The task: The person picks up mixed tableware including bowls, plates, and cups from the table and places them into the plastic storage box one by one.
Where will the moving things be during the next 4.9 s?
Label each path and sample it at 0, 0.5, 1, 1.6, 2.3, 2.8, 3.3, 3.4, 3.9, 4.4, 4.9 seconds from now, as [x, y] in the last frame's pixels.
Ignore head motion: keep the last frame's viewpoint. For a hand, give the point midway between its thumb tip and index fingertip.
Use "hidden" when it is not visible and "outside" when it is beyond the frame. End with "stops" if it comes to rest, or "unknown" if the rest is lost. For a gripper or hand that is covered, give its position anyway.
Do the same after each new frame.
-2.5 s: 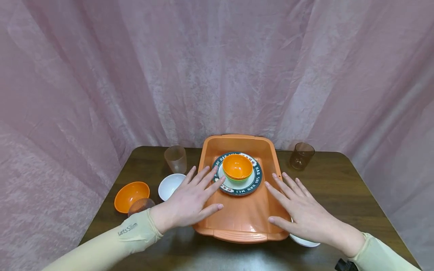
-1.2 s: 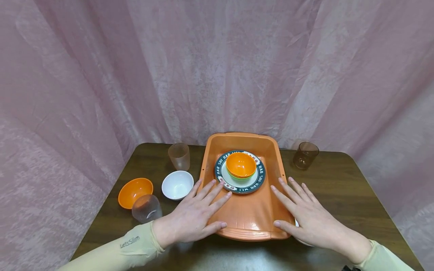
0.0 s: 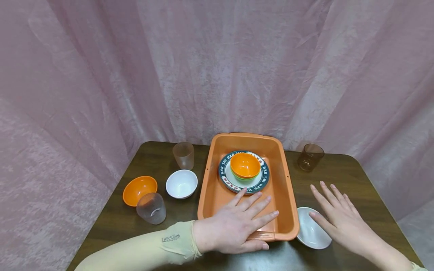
white bowl: [313, 228] [313, 228] [313, 228] [313, 228] [308, 227] [310, 227] [315, 225] [318, 225] [325, 219] [327, 209] [323, 199]
right hand: [307, 198] [320, 197] [320, 205] [316, 214] [314, 215] [315, 215] [323, 214] [325, 213] [332, 206] [337, 196] [328, 187]

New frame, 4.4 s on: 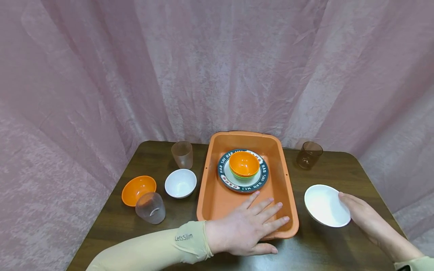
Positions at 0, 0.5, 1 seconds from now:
white bowl: [327, 205] [319, 195] [293, 186]
left hand: [280, 233] [260, 211] unknown
right hand: [336, 193] [327, 184] [299, 174]

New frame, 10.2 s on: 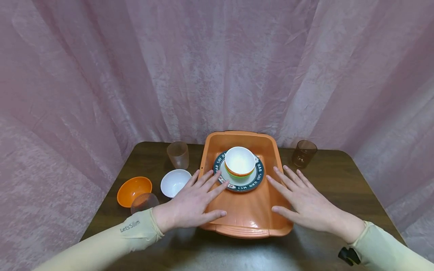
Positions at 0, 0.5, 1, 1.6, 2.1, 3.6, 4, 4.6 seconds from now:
left hand: [226, 195] [225, 197] [221, 195] [193, 174] [163, 162] [118, 182] [125, 188] [123, 188]
right hand: [267, 191] [265, 193] [259, 193] [229, 197] [208, 205] [169, 208] [173, 208] [173, 209]

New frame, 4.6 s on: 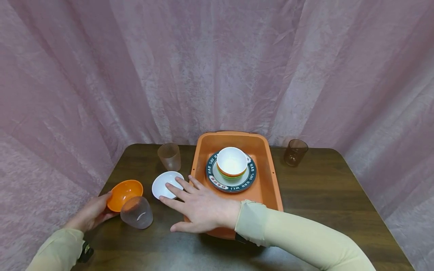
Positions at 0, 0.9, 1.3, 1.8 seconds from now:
orange bowl: [125, 194] [119, 190] [121, 183] hidden
left hand: [113, 193] [107, 185] [110, 178] unknown

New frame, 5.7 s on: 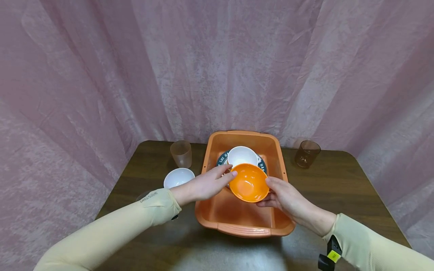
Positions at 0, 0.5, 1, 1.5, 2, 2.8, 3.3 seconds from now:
orange bowl: [250, 182] [254, 179] [258, 173] [259, 159] [250, 153] [246, 157] hidden
left hand: [233, 169] [228, 178] [226, 205] [226, 206] unknown
right hand: [258, 179] [263, 177] [268, 170] [268, 156] [260, 150] [256, 150] unknown

